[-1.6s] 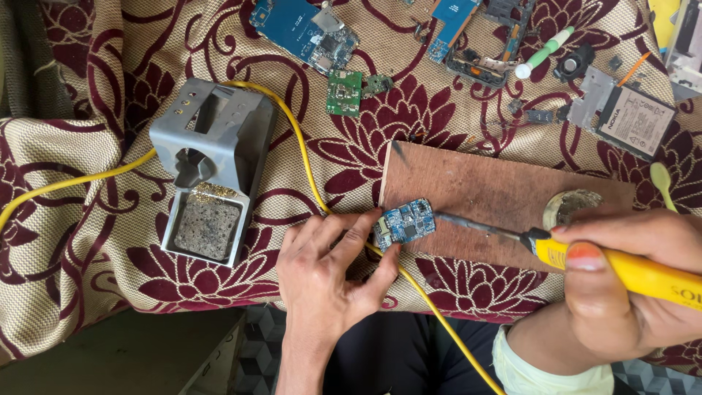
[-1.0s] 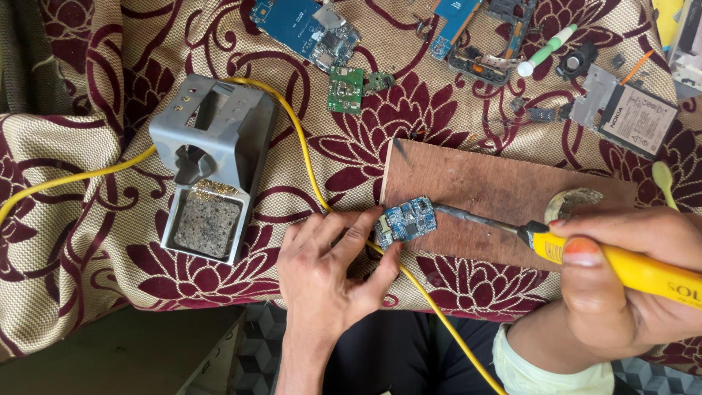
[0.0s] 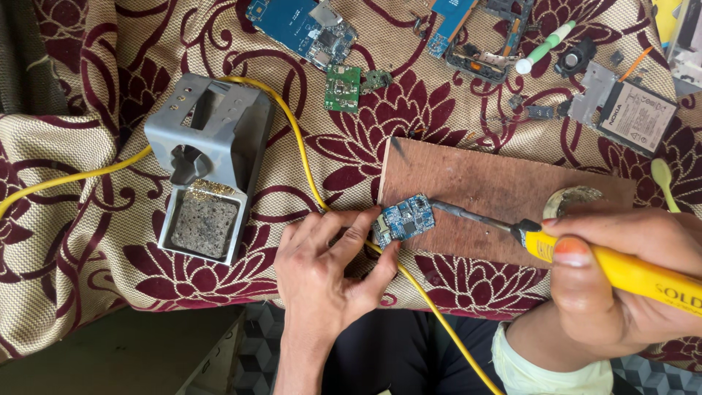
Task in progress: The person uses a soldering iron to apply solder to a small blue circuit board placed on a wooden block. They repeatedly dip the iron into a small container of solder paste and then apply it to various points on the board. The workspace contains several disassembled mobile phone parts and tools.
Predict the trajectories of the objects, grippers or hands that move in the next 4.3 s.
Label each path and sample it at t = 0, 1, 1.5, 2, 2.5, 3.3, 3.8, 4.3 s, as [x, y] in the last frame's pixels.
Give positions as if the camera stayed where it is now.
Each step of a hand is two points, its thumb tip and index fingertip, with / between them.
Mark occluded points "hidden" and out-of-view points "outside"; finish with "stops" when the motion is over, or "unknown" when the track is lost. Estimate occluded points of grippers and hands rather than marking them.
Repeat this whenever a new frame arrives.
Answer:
yellow soldering iron: [540, 245] [543, 244] [543, 244] [544, 246] [545, 244] [544, 248] [539, 229] [574, 248]
right hand: [578, 236]/[577, 221] [580, 233]/[579, 218] [578, 232]/[578, 218] [577, 231]/[579, 217] [576, 230]/[578, 217] [573, 233]/[575, 219] [563, 213]/[570, 212] [583, 235]/[593, 212]

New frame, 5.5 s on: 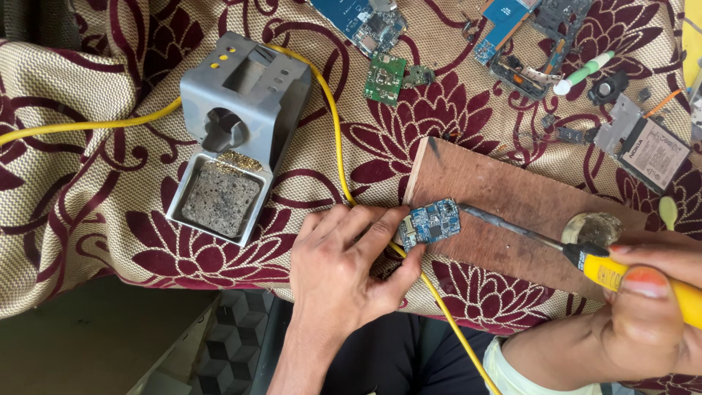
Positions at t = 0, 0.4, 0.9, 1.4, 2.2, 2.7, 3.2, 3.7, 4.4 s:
right hand: [624, 269]/[636, 244] [627, 267]/[634, 245] [632, 269]/[636, 246] [634, 271]/[636, 249] [636, 271]/[635, 252] [641, 265]/[632, 246] [647, 273]/[640, 254] stops

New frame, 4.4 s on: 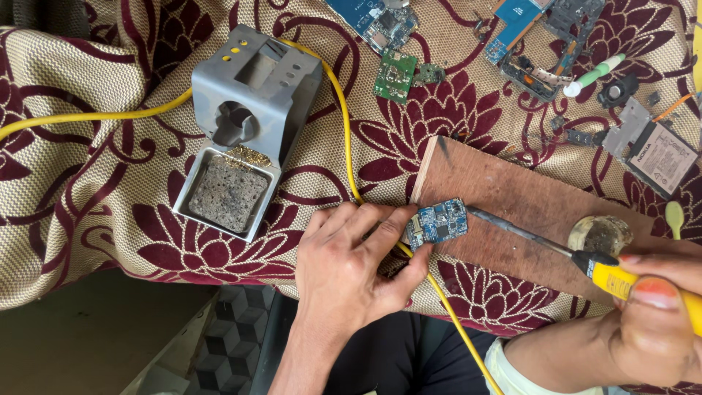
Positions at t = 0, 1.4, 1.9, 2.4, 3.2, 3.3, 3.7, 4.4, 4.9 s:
yellow soldering iron: [610, 279] [676, 243] hidden hidden outside outside outside outside outside
right hand: [654, 284]/[650, 263] outside/[692, 348] unknown

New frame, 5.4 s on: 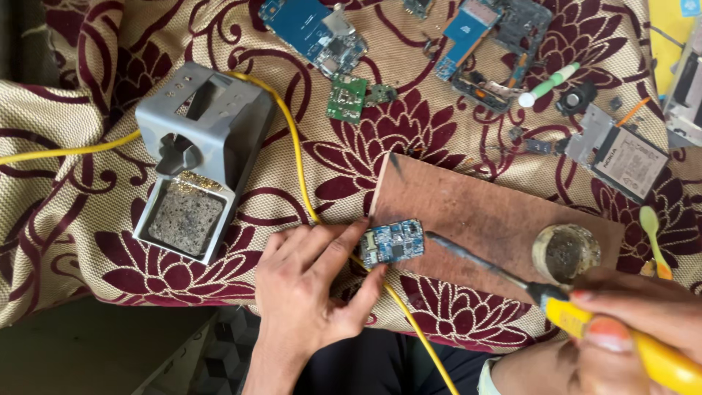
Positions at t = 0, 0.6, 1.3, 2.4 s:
yellow soldering iron: [566, 316] [638, 324] [619, 335] [649, 341]
right hand: [598, 304]/[585, 299] [629, 341]/[617, 316] [656, 352]/[642, 323] [691, 364]/[665, 336]

